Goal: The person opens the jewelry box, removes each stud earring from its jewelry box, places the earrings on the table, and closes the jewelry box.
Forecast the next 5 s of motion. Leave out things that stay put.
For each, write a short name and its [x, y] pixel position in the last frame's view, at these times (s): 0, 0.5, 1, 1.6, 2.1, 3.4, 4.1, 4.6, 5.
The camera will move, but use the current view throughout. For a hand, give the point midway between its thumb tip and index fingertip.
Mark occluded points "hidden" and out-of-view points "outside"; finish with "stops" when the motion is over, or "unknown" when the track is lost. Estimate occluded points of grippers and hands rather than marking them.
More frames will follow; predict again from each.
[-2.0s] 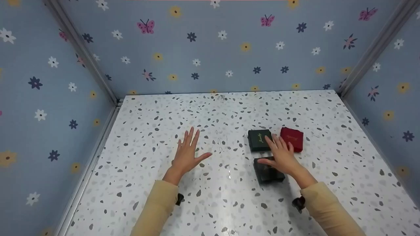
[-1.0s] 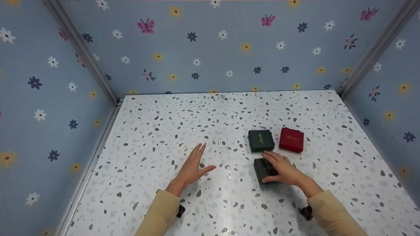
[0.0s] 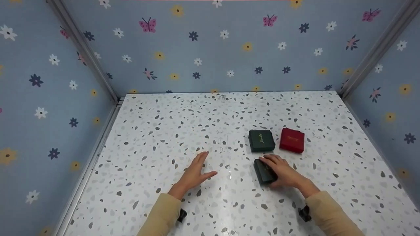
dark jewelry box lid with gold lettering: [268, 169] [264, 168] [256, 168] [246, 168] [239, 169] [231, 171] stops
dark jewelry box base with black lining: [267, 174] [262, 174] [255, 174] [245, 174] [239, 175] [230, 175] stops
left hand: [207, 159] [210, 162] [215, 165] [220, 166] stops
right hand: [259, 169] [256, 167] [248, 167] [239, 166] [232, 167] [224, 169] stops

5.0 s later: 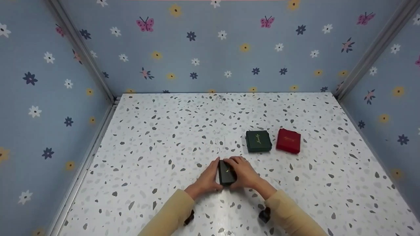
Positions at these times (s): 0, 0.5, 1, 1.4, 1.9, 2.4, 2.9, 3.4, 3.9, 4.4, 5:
dark jewelry box lid with gold lettering: [228, 171] [228, 171] [228, 171] [228, 170] [229, 170] [233, 170] [242, 171] [250, 173] [255, 173] stops
right hand: [221, 169] [221, 170] [221, 169] [221, 169] [222, 168] [225, 168] [234, 169] [241, 171] [247, 170] stops

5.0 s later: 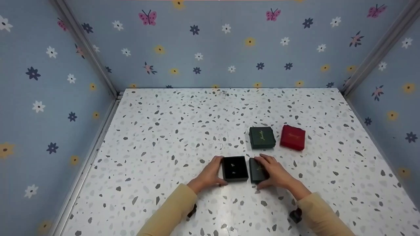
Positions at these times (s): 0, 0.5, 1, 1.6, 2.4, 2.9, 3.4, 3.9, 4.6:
right hand: [251, 169] [250, 164] [245, 158] [237, 155] [228, 159] stops

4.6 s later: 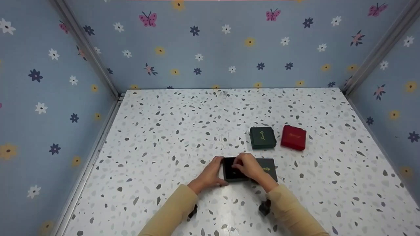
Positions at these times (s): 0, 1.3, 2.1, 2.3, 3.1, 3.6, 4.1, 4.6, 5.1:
small stud earring: [232, 166] [233, 159] [236, 147] [237, 146] [238, 140] stops
right hand: [229, 162] [230, 155] [233, 144] [234, 142] [234, 136] stops

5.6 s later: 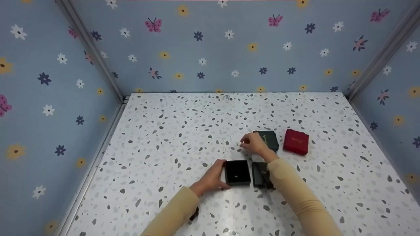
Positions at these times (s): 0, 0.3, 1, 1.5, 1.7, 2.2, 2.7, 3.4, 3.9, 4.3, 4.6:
right hand: [236, 141] [237, 142] [234, 150] [231, 159] [230, 162] [228, 170] [229, 173] stops

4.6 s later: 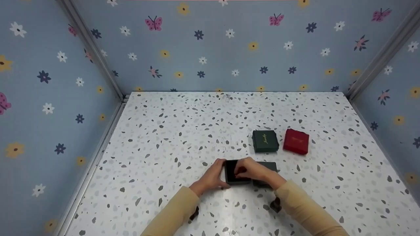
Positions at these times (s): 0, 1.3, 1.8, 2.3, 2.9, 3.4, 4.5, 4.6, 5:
small stud earring: [236, 176] [236, 172] [236, 165] [235, 157] [234, 149] [236, 149] stops
right hand: [231, 172] [231, 169] [231, 162] [231, 155] [230, 146] [232, 146] stops

